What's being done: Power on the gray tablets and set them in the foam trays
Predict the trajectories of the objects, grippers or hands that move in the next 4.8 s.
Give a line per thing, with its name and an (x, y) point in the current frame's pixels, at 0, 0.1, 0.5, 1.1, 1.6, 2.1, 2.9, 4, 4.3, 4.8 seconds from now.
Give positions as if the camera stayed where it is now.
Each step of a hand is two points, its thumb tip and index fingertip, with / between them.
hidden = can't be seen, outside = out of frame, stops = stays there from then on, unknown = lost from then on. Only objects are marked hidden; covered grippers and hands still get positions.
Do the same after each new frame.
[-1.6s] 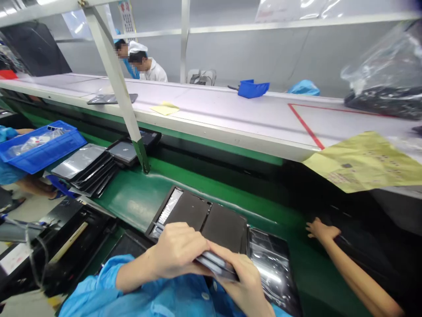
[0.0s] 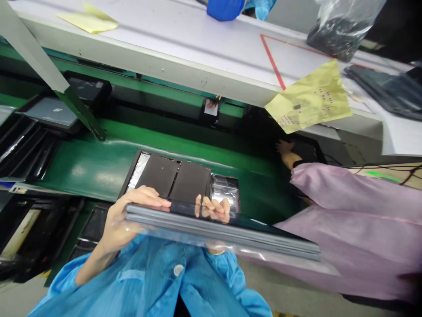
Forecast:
gray tablet in plastic sleeve: (221, 238) (225, 244) (202, 215) (183, 192) (170, 196) (175, 199) (189, 196) (181, 201) (178, 197) (143, 183)
gray tablet in plastic sleeve: (221, 225) (225, 231) (219, 205) (214, 183) (232, 195) (245, 203) (273, 219) (261, 222) (225, 204) (207, 197)
left hand: (153, 223)/(158, 205) (151, 227)/(161, 209) (144, 179)/(163, 187) (166, 194)/(160, 182) (158, 205)/(141, 179) (160, 212)/(144, 183) (166, 220)/(152, 193) (176, 215)/(162, 182) (171, 206)/(159, 177) (139, 183)/(133, 170)

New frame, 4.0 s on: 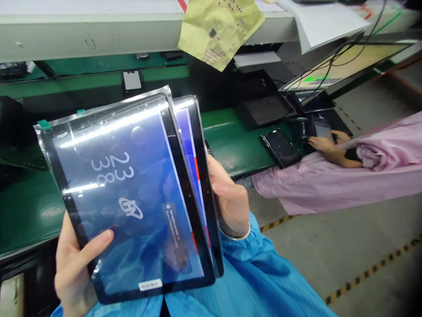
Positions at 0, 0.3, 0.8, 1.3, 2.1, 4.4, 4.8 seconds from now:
gray tablet in plastic sleeve: (129, 198) (136, 194) (109, 195) (121, 179) (160, 166) (201, 162) (201, 162)
gray tablet in plastic sleeve: (194, 180) (181, 176) (181, 174) (161, 169) hidden hidden hidden
left hand: (117, 219)/(96, 191) (126, 208)/(107, 185) (102, 198)/(93, 189) (117, 182)/(109, 175) (148, 165)/(136, 156) (118, 191)/(105, 191) (110, 191)/(107, 182)
right hand: (207, 178)/(175, 157) (180, 164)/(177, 157) (189, 159)/(189, 161) (176, 161)/(176, 158) (175, 160)/(175, 158) (172, 168)/(173, 171) (159, 164)/(163, 164)

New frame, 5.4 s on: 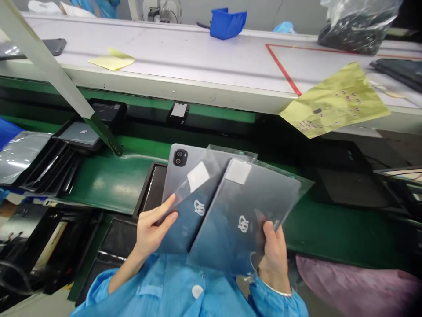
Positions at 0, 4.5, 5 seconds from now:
gray tablet in plastic sleeve: (189, 201) (216, 255) (211, 253)
gray tablet in plastic sleeve: (245, 218) (211, 268) (206, 265)
right hand: (261, 218)/(258, 212) (243, 286)/(223, 275) (247, 289)/(214, 269)

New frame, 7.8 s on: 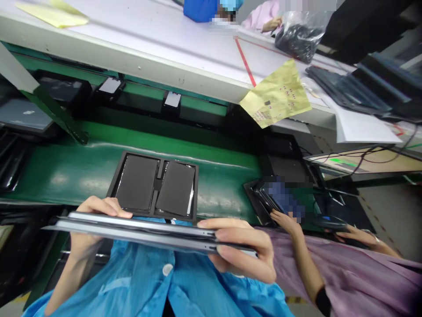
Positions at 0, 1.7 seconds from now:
gray tablet in plastic sleeve: (158, 226) (160, 189)
gray tablet in plastic sleeve: (155, 238) (161, 210)
left hand: (101, 230)/(115, 219) (128, 200)/(126, 200)

